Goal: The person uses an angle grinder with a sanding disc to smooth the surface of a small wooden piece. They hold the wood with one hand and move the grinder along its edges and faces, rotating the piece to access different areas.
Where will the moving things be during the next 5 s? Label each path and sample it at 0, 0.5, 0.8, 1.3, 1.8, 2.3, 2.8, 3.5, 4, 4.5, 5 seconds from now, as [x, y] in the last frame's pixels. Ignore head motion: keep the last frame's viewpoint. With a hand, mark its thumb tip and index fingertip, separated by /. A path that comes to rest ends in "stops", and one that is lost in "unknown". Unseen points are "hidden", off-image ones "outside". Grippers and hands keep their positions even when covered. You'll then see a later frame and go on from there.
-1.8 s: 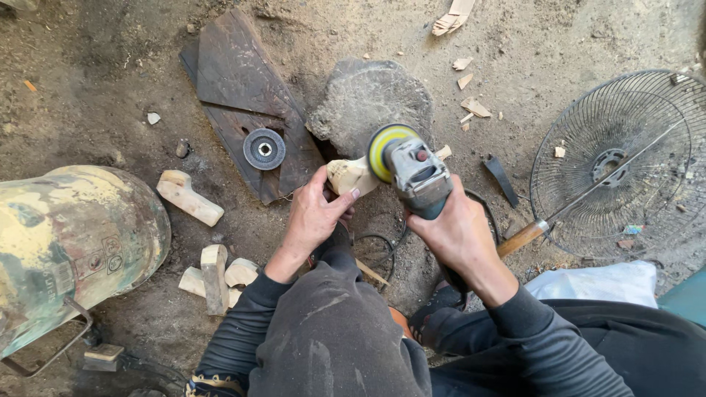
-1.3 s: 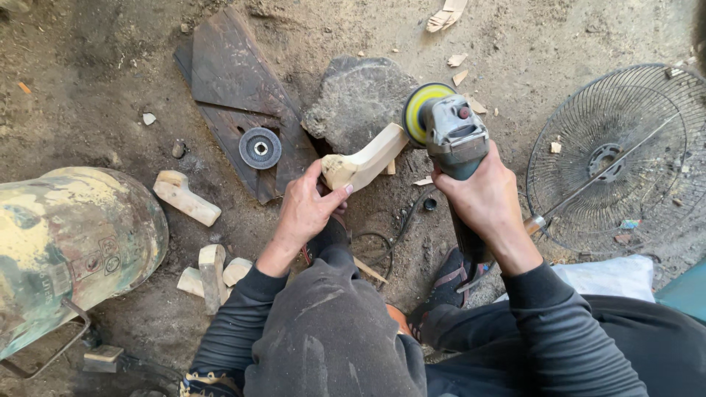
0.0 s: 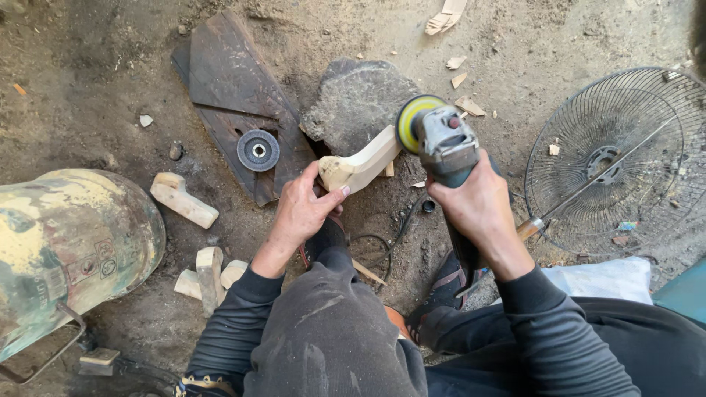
angle grinder with yellow sanding disc: [451, 158] [453, 156] [419, 183] [426, 182] [415, 190] [430, 181] [417, 190] [420, 189] [446, 176] [416, 186] [420, 185]
curved pale wooden piece: [361, 164] [360, 164] [350, 171] [354, 168] [345, 171] [356, 167] [347, 170] [350, 170] [361, 157] [349, 164] [351, 163]
left hand: [347, 187]/[337, 166] [347, 188]/[335, 165] [346, 186]/[336, 164] [347, 188]/[335, 163] [346, 191]/[335, 162] [347, 192]/[335, 161] [348, 191]/[337, 159] [348, 192]/[336, 158] [345, 199]/[339, 156] stops
right hand: [431, 180]/[462, 158] [430, 178]/[459, 152] [404, 210]/[431, 176] [414, 210]/[445, 184] [397, 220]/[423, 182] [414, 208]/[448, 178] [402, 217]/[427, 182] [403, 215]/[429, 179] [423, 198]/[456, 169] [400, 211]/[431, 182] [404, 211]/[434, 179]

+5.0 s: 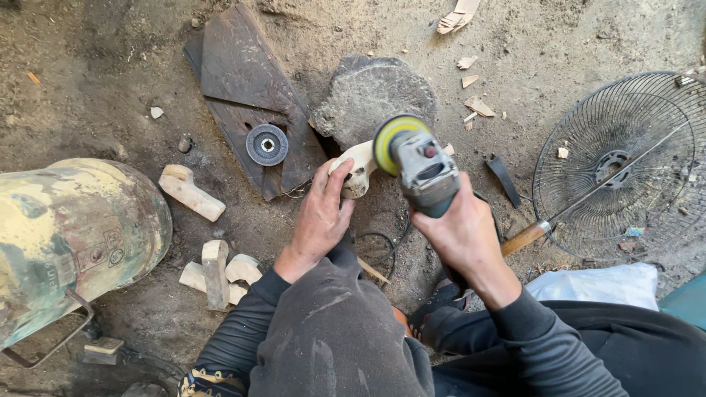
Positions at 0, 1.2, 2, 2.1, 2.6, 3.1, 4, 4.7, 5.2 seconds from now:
angle grinder with yellow sanding disc: [430, 185] [433, 189] [461, 189] [459, 188] [414, 208] [473, 173] [432, 197] [441, 189] [440, 191]
curved pale wooden piece: [361, 161] [363, 160] [375, 169] [375, 170] [354, 182] [377, 167] [364, 176] stops
left hand: [349, 197]/[349, 159] [351, 184]/[351, 173] [370, 207]/[348, 171] [371, 208]/[351, 171] [374, 205]/[348, 182] [373, 205]/[348, 185] [372, 206]/[347, 183] stops
right hand: [413, 211]/[444, 180] [420, 216]/[450, 186] [435, 212]/[464, 187] [434, 209]/[464, 185] [406, 237]/[433, 202] [449, 195]/[470, 174] [422, 226]/[450, 195] [423, 215]/[451, 183] [424, 217]/[455, 186]

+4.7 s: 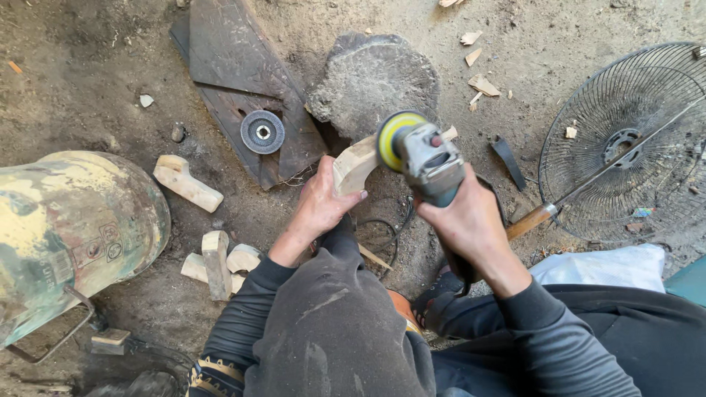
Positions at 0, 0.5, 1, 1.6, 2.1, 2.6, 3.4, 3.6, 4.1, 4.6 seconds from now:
angle grinder with yellow sanding disc: [436, 175] [436, 177] [463, 161] [426, 179] [474, 163] [406, 193] [503, 162] [553, 170] [526, 168] [476, 167]
curved pale wooden piece: [360, 161] [359, 160] [368, 154] [353, 161] [366, 149] [342, 165] [381, 127] [375, 103] [382, 145] [372, 136]
left hand: [364, 194]/[338, 167] [363, 194]/[337, 169] [364, 192]/[338, 167] [361, 192]/[337, 166] [356, 189]/[337, 162] [363, 192]/[338, 164] [380, 121]/[385, 75] [393, 123]/[348, 64] [363, 170]/[353, 137] [339, 127]/[341, 137]
right hand: [418, 203]/[446, 168] [419, 205]/[451, 172] [438, 187]/[452, 165] [411, 208]/[440, 174] [449, 188]/[470, 166] [396, 221]/[424, 180] [469, 186]/[490, 165] [512, 196]/[553, 151] [497, 196]/[533, 147] [454, 193]/[487, 159]

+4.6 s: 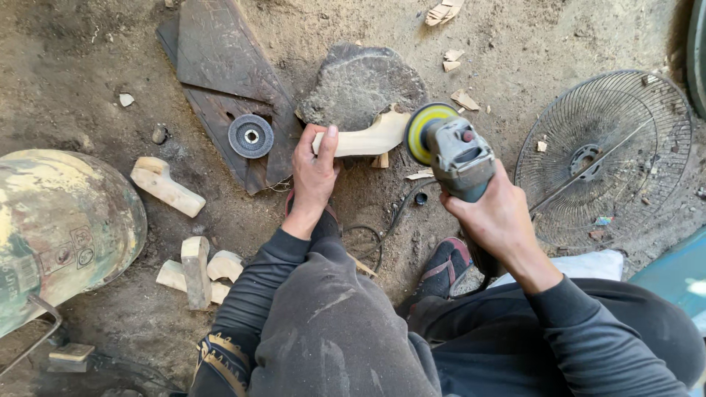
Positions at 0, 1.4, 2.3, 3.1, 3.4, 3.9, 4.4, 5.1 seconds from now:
angle grinder with yellow sanding disc: [464, 171] [461, 146] [446, 165] [436, 174] [469, 139] [463, 144] [433, 173] [444, 166]
curved pale wooden piece: [364, 140] [358, 131] [356, 126] [356, 124] [361, 127] [359, 127] [355, 128] [358, 134]
left hand: [333, 131]/[334, 141] [329, 109]/[327, 119] [333, 102]/[328, 114] [334, 102]/[330, 115] [335, 102]/[331, 113] [335, 105]/[331, 115] [336, 107]/[330, 120] [333, 119]/[329, 130]
right hand: [445, 195]/[474, 164] [440, 167]/[471, 142] [426, 186]/[457, 160] [419, 198]/[450, 172] [448, 160]/[476, 137] [440, 169]/[461, 144] [418, 199]/[446, 167] [425, 190]/[453, 156]

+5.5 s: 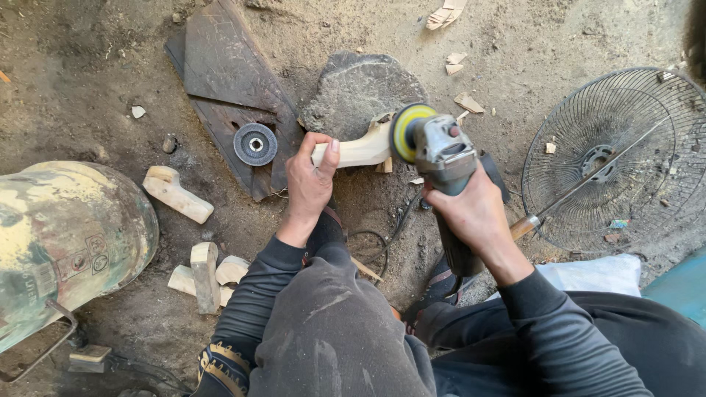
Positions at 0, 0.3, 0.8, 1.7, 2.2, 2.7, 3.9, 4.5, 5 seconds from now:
angle grinder with yellow sanding disc: [448, 165] [453, 149] [559, 103] [523, 149] [452, 177] [439, 187] [427, 194] [431, 175] [425, 184]
curved pale wooden piece: [357, 151] [358, 156] [343, 119] [345, 157] [349, 167] [346, 164] [343, 159] [335, 153] [335, 151]
left hand: [337, 143]/[333, 146] [335, 150]/[331, 149] [323, 104]/[311, 106] [335, 170]/[327, 157] [345, 199]/[327, 177] [340, 200]/[318, 179] [336, 195]/[318, 172] [315, 183]/[305, 158] [314, 181]/[307, 151]
right hand: [424, 189]/[449, 156] [430, 176]/[450, 152] [524, 115]/[549, 86] [498, 164]/[509, 147] [438, 204]/[465, 170] [420, 212]/[443, 180] [412, 215]/[443, 185] [415, 202]/[441, 168] [409, 209]/[440, 176]

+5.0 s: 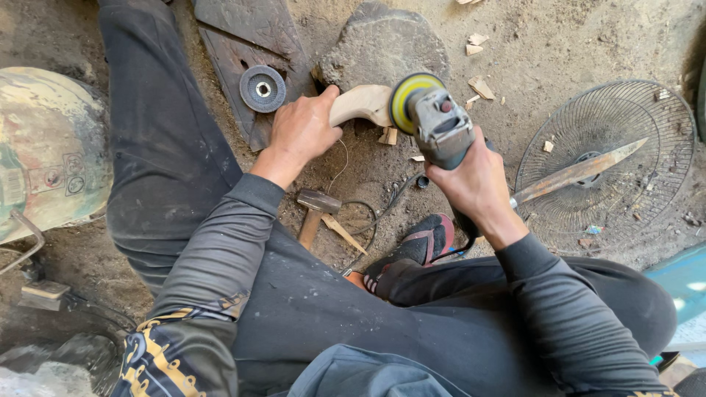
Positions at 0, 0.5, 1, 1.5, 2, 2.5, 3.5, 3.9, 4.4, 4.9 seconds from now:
angle grinder with yellow sanding disc: [446, 140] [440, 151] [449, 146] [452, 146] [481, 136] [469, 140] [470, 136] [429, 154] [472, 136] [435, 140]
curved pale wooden piece: [360, 103] [363, 104] [366, 106] [366, 107] [371, 125] [382, 124] [384, 122] [372, 137] [387, 121] [376, 134]
left hand: [334, 130]/[332, 98] [340, 134]/[334, 110] [342, 139]/[333, 117] [344, 140]/[333, 117] [364, 158]/[347, 140] [381, 157]/[365, 146] [380, 158]/[361, 145] stops
right hand: [428, 162]/[460, 135] [425, 173]/[458, 147] [429, 167]/[462, 142] [432, 167]/[464, 143] [454, 156]/[478, 133] [446, 160]/[474, 136] [446, 162]/[461, 143] [419, 181]/[452, 153] [449, 158]/[473, 139] [424, 165]/[458, 138]

